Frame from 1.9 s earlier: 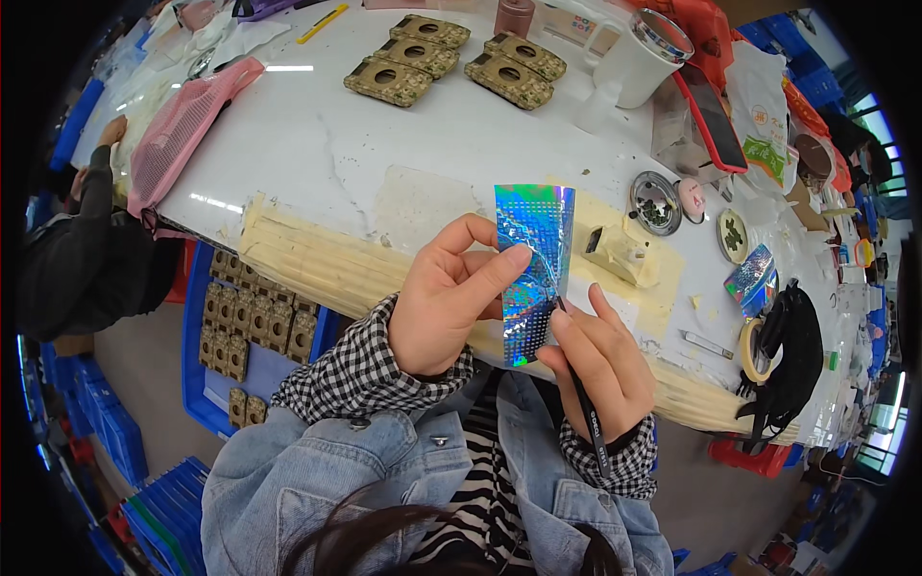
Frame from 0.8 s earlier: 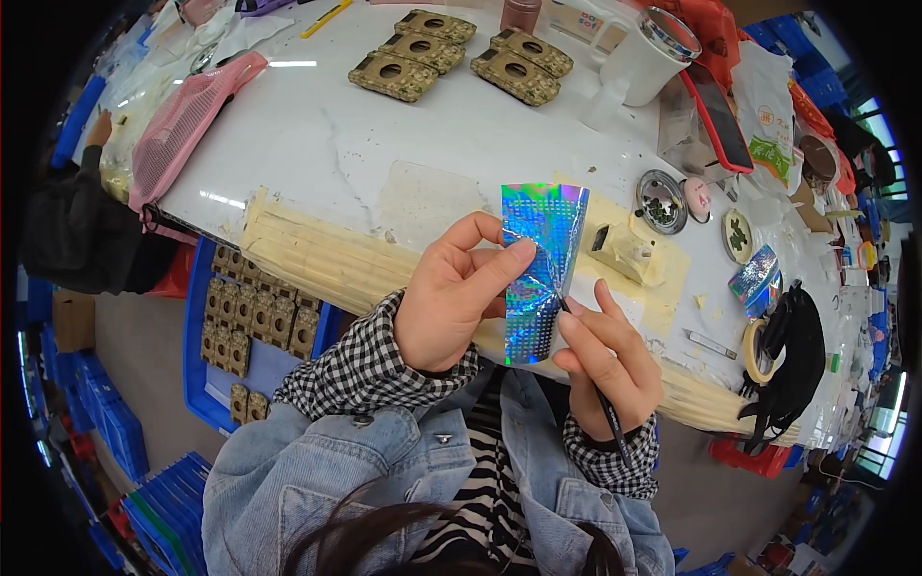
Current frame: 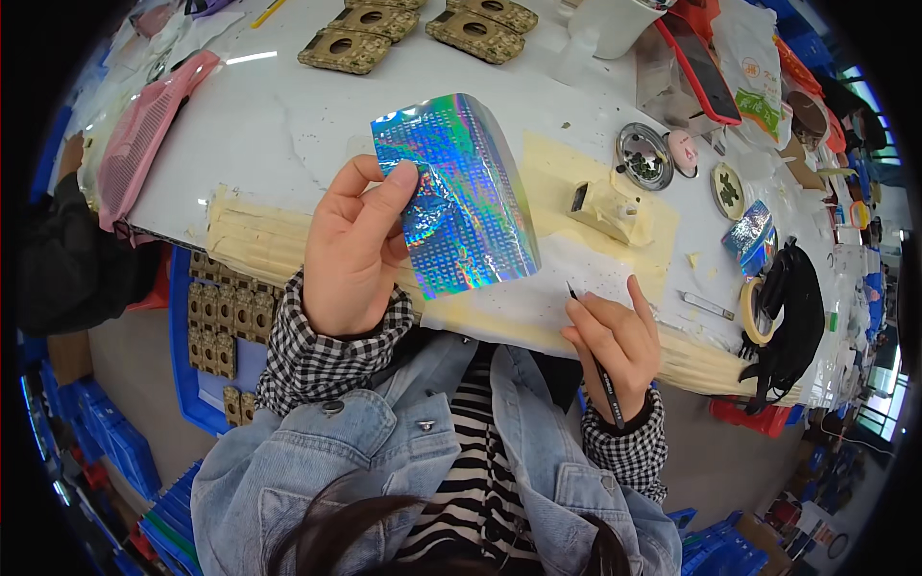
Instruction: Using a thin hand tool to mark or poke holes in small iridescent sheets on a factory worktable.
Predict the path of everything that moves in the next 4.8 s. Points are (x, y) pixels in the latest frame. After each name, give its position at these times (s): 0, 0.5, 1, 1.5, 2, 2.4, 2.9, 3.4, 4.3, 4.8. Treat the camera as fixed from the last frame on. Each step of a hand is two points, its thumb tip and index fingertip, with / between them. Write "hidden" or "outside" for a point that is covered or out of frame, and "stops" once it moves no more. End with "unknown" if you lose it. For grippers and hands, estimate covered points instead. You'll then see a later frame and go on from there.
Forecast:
iridescent blue sticker sheet: (458, 196) (458, 198) (454, 195) (497, 215) (520, 225) (510, 226) (508, 222) (508, 223) (505, 218) (509, 227)
black tweezers: (598, 357) (576, 358) (622, 351) (577, 379) (598, 365) (589, 363) (591, 360) (574, 366) (576, 361) (563, 362)
left hand: (395, 174)/(408, 171) (397, 171)/(406, 168) (398, 170)/(411, 163) (453, 199)/(467, 196) (502, 257)/(484, 195) (504, 258)/(481, 196) (503, 256)/(478, 196) (503, 250)/(484, 191) (507, 253)/(478, 191) (504, 247)/(486, 189)
right hand: (564, 328)/(574, 304) (557, 324)/(559, 305) (589, 318)/(594, 307) (506, 362)/(529, 298) (528, 346)/(559, 285) (525, 340)/(552, 277) (524, 333)/(551, 274) (513, 328)/(539, 274) (520, 327)/(539, 279) (511, 329)/(527, 283)

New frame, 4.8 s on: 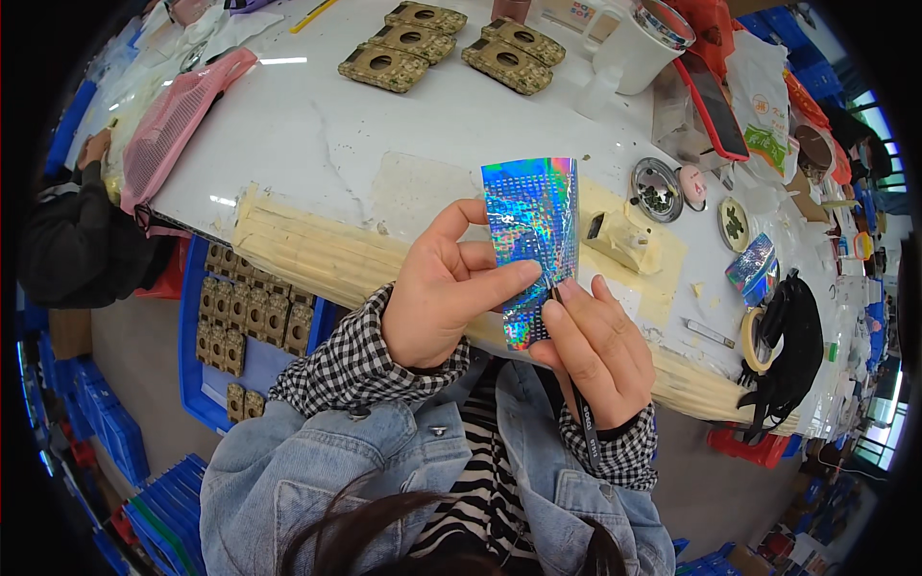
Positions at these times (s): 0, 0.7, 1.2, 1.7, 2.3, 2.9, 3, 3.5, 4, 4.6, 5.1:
iridescent blue sticker sheet: (533, 249) (529, 250) (511, 221) (502, 215) (521, 234) (537, 251) (539, 253) (534, 252) (532, 258) (534, 257) (503, 221)
black tweezers: (575, 376) (578, 380) (626, 373) (595, 376) (626, 380) (603, 369) (603, 370) (600, 373) (579, 385) (581, 383) (615, 377)
left hand: (528, 267)/(512, 213) (527, 269)/(512, 215) (489, 238)/(472, 190) (474, 228)/(459, 181) (500, 248)/(484, 198) (529, 285)/(507, 222) (530, 286)/(507, 223) (532, 285)/(509, 222) (527, 282)/(509, 224) (527, 274)/(514, 222) (484, 238)/(471, 189)
right hand: (528, 343)/(547, 301) (526, 354)/(543, 310) (583, 353)/(601, 318) (574, 346)/(582, 327) (586, 351)/(609, 318) (544, 356)/(573, 300) (545, 354)/(573, 299) (539, 350)/(569, 298) (527, 352)/(550, 304) (531, 353)/(549, 311) (581, 349)/(598, 320)

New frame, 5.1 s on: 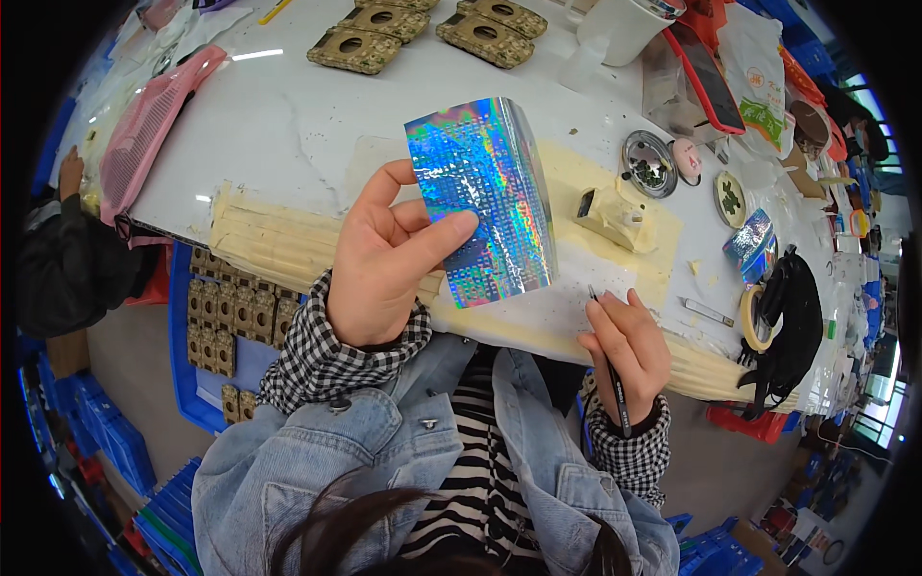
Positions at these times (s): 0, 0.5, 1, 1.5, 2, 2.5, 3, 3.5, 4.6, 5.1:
iridescent blue sticker sheet: (484, 202) (488, 204) (499, 208) (514, 222) (509, 223) (511, 222) (507, 232) (506, 235) (483, 207) (487, 210)
black tweezers: (612, 363) (596, 359) (636, 364) (586, 371) (575, 379) (572, 375) (561, 370) (572, 380) (603, 351) (637, 366)
left hand: (464, 221)/(448, 169) (462, 219)/(446, 170) (472, 224)/(469, 187) (501, 253)/(505, 208) (500, 250)/(509, 202) (501, 249)/(508, 202) (503, 244)/(509, 205) (504, 248)/(509, 208) (447, 216)/(463, 180) (473, 228)/(486, 199)
right hand: (575, 334)/(592, 303) (580, 321)/(583, 301) (592, 337)/(616, 296) (523, 352)/(545, 293) (520, 346)/(537, 298) (516, 339)/(534, 291) (511, 340)/(523, 298) (513, 356)/(527, 306) (581, 319)/(586, 292) (596, 341)/(615, 299)

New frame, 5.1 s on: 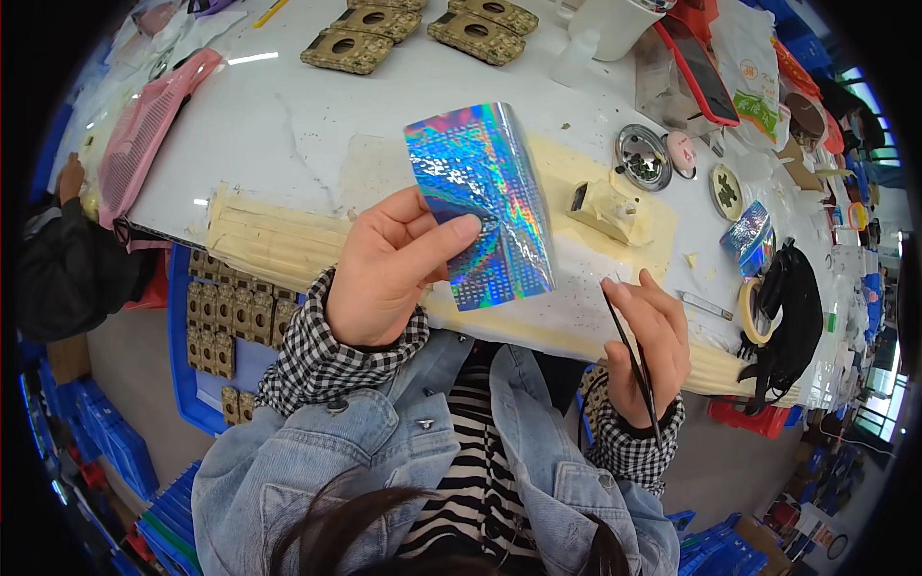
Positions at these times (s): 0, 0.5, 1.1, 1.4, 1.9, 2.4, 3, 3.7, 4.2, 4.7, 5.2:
iridescent blue sticker sheet: (481, 204) (531, 227) (527, 227) (524, 227) (521, 230) (518, 233) (521, 235) (483, 205) (492, 206) stops
black tweezers: (634, 360) (589, 365) (587, 363) (578, 366) (582, 365) (564, 366) (568, 372) (619, 358) (617, 338) (608, 339) (650, 339)
left hand: (467, 222)/(480, 194) (501, 259)/(506, 221) (504, 261)/(492, 220) (504, 258)/(490, 215) (504, 260)/(489, 215) (504, 252)/(490, 207) (506, 252)/(492, 207) (460, 214)/(448, 180) (464, 215)/(453, 179) (462, 214)/(452, 181) (467, 219)/(475, 196)
right hand: (593, 335)/(611, 292) (534, 325)/(550, 290) (536, 320)/(548, 287) (533, 318)/(545, 287) (534, 317)/(545, 285) (530, 325)/(530, 290) (533, 326)/(532, 296) (603, 321)/(603, 301) (598, 301)/(604, 278) (591, 302)/(599, 287) (616, 309)/(628, 295)

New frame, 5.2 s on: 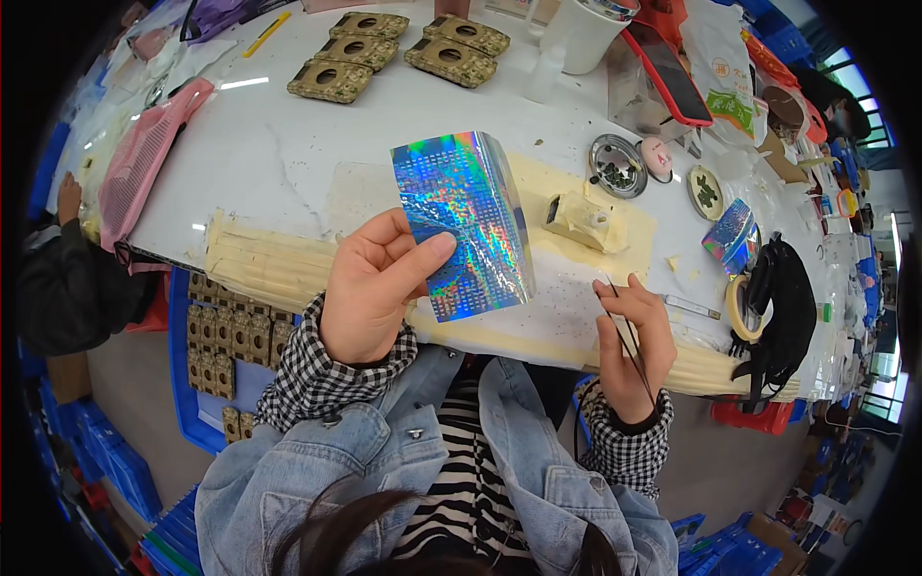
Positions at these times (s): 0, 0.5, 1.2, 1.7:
iridescent blue sticker sheet: (465, 225) (470, 224) (490, 239) (496, 239)
black tweezers: (631, 343) (623, 347) (558, 372) hidden
left hand: (441, 238)/(450, 215) (438, 237)/(446, 212) (470, 258)/(480, 235) (476, 263)/(482, 240)
right hand: (596, 316)/(606, 300) (587, 337)/(604, 300) (502, 348)/(517, 307) unknown

